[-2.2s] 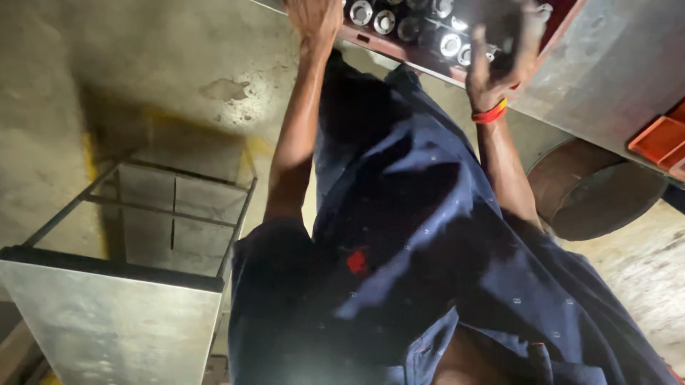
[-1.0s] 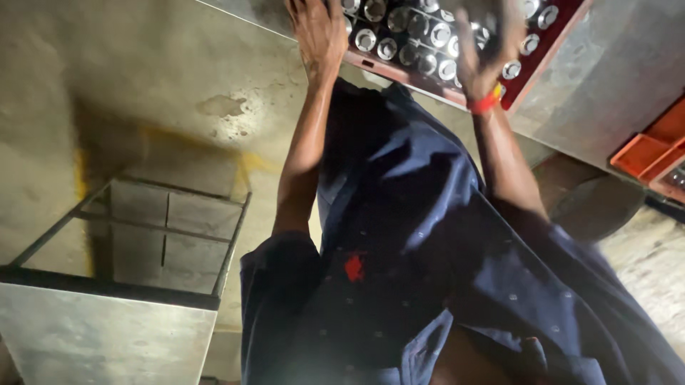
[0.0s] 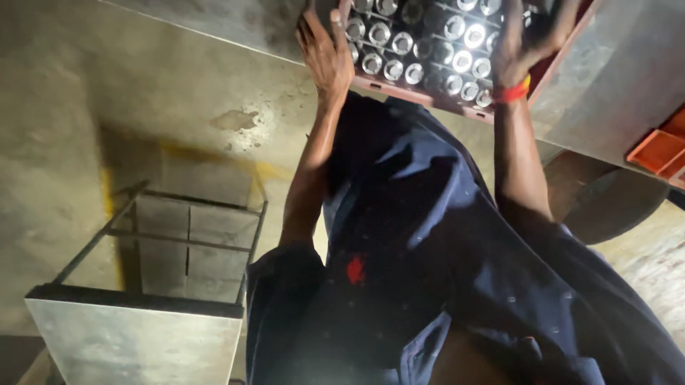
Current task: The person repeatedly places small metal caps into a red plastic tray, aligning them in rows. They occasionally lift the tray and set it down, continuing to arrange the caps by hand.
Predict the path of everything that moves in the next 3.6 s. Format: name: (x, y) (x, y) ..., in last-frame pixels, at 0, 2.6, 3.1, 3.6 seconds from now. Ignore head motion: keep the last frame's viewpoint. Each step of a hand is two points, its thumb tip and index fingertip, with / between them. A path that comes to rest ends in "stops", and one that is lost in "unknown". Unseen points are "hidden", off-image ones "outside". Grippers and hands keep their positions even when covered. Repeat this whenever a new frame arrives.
red plastic tray of metal parts: (455, 37) (464, 10) (465, 4) (472, 1)
left hand: (336, 14)/outside (321, 30)/(303, 13) (325, 25)/(306, 7) (330, 17)/(309, 1)

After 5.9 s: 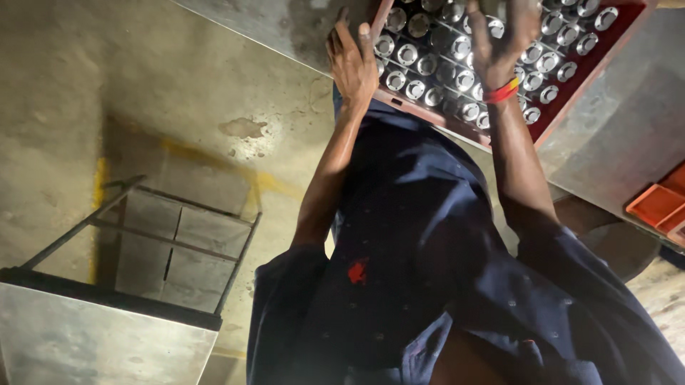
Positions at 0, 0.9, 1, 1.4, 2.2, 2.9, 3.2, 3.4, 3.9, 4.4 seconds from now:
red plastic tray of metal parts: (498, 45) (491, 61) (492, 58) (492, 59) (493, 56) (494, 55) (497, 50) (498, 48) (500, 45) (499, 41)
pale cylindrical tapping block: hidden (482, 50) (452, 61) (473, 76) (422, 87) (477, 27) (458, 14) (467, 10) (485, 1) (458, 1)
left hand: (364, 25)/(344, 8) (363, 25)/(344, 16) (363, 27)/(344, 15) (365, 26)/(342, 10) (357, 26)/(337, 5) (341, 23)/(326, 16) (342, 21)/(327, 16) (344, 23)/(330, 18) (346, 22)/(328, 15) (344, 19)/(324, 15)

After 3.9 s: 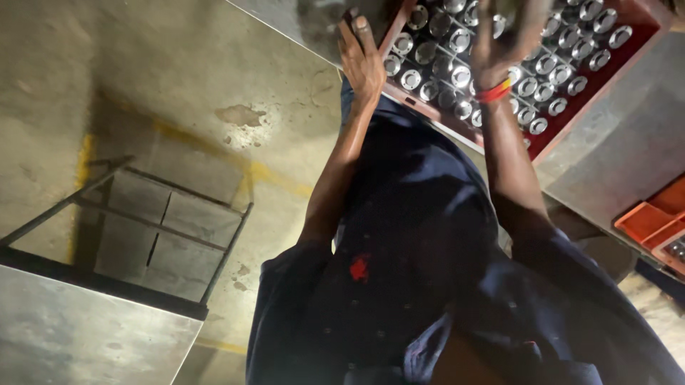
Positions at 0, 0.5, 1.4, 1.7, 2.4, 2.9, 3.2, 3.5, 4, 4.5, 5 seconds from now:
red plastic tray of metal parts: (514, 53) (514, 50) (516, 51) (516, 51) (516, 55) (511, 53) (509, 52) (506, 54) (472, 64) (466, 46) (466, 49)
pale cylindrical tapping block: (505, 9) (477, 6) (439, 38) (430, 45) (438, 45) (460, 56) (440, 78) (451, 52) (494, 135) (545, 107) (543, 57)
left hand: (363, 16)/(344, 7) (362, 13)/(340, 7) (366, 15)/(341, 11) (355, 13)/(344, 2) (341, 16)/(333, 5) (341, 15)/(343, 4) (346, 16)/(351, 5) (343, 15)/(346, 5) (334, 16)/(338, 11) (317, 14)/(309, 13) outside
right hand: (476, 0)/outside (450, 3)/outside (426, 51)/(437, 37) (415, 51)/(424, 40) (415, 59)/(430, 34) (438, 66)/(454, 43) (421, 88)/(430, 70) (434, 65)/(448, 43) (478, 140)/(505, 123) (536, 110)/(575, 92) (524, 55)/(566, 38)

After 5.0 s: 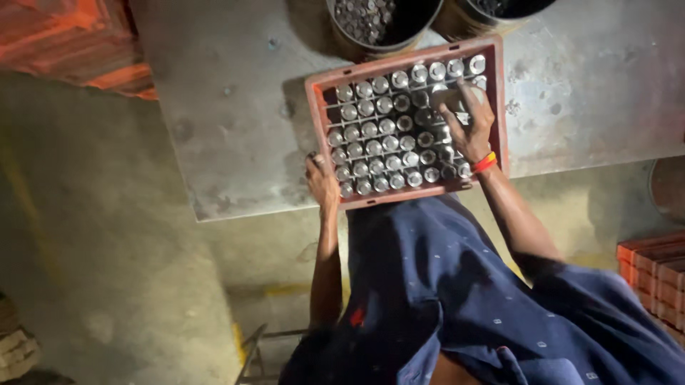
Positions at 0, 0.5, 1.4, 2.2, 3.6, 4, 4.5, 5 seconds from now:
red plastic tray of metal parts: (407, 124) (411, 125) (396, 129) (433, 184) outside outside outside outside
pale cylindrical tapping block: (452, 99) outside (377, 20) stops
left hand: (318, 150)/(312, 149) (329, 124)/(322, 129) (319, 124)/(314, 125) (349, 186)/(349, 182) outside outside outside (415, 193)/(412, 183)
right hand: (440, 106)/(454, 81) (377, 4)/outside (471, 94)/(486, 91) (495, 157)/(495, 153) outside outside outside outside/(683, 161)

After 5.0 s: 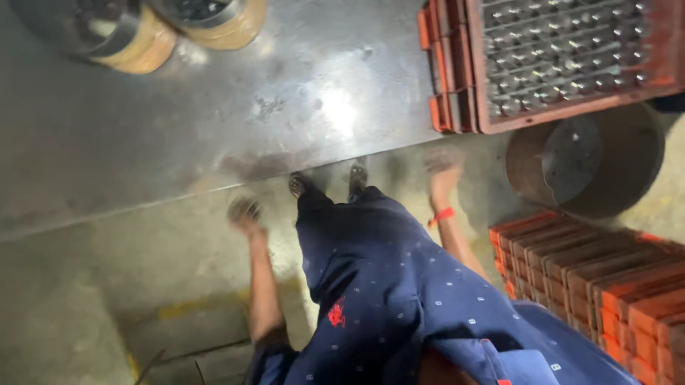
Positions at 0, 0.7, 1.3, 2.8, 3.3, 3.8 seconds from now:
left hand: (234, 194)/(236, 185) (223, 289)/(230, 287) (144, 235)/(150, 228) unknown
right hand: (441, 151)/(439, 146) (238, 193)/(230, 177) (171, 235)/(161, 219) unknown

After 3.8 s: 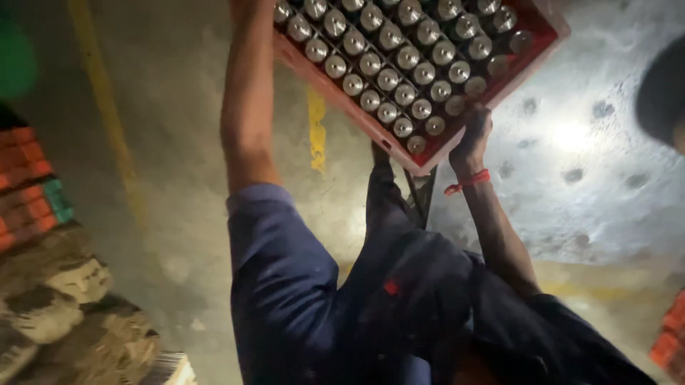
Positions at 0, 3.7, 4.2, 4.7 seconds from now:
red plastic tray of metal parts: (401, 53) (674, 195) stops
left hand: (326, 10)/(298, 0) (596, 176)/(563, 183) (601, 168)/(570, 174) (614, 167)/(579, 158)

